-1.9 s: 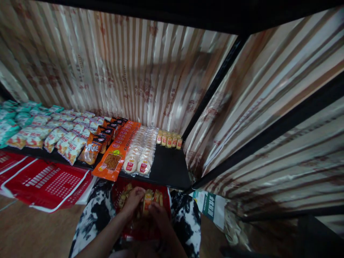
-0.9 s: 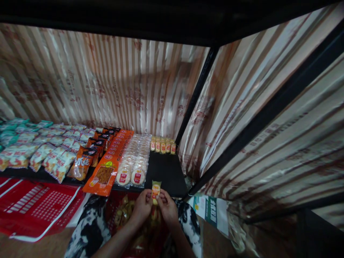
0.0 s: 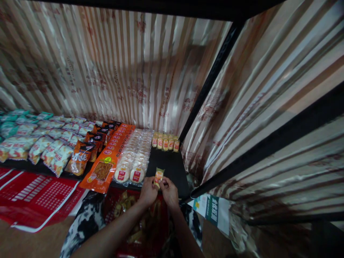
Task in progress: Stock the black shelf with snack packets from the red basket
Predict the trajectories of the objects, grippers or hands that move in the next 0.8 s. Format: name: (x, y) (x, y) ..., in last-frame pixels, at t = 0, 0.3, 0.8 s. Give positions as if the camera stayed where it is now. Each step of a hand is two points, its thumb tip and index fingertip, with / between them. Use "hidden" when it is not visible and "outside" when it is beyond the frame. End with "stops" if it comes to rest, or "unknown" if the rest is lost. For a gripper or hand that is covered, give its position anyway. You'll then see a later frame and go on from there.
small yellow snack packet: (159, 178) (160, 173) (159, 165)
left hand: (154, 185)/(157, 179) (157, 181)/(158, 174) (157, 177)/(159, 169)
right hand: (160, 180)/(160, 178) (161, 176)/(160, 173) (159, 169)/(160, 164)

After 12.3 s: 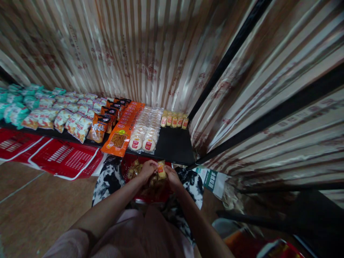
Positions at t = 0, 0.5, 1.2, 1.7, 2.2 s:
small yellow snack packet: (161, 170) (165, 163) (167, 155) (170, 149) (171, 143)
left hand: (158, 166)/(158, 166) (163, 165)/(161, 164) (164, 158)/(164, 156) (164, 152)/(166, 151) (168, 147)/(169, 145)
right hand: (163, 165)/(160, 167) (168, 160)/(166, 158) (170, 154)/(169, 154) (171, 152)/(171, 149) (172, 147)/(172, 142)

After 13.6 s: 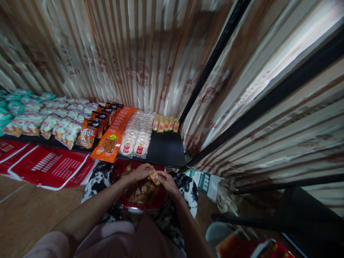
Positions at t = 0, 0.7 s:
small yellow snack packet: (154, 177) (161, 162)
left hand: (155, 171)/(154, 172) (158, 161)/(158, 160)

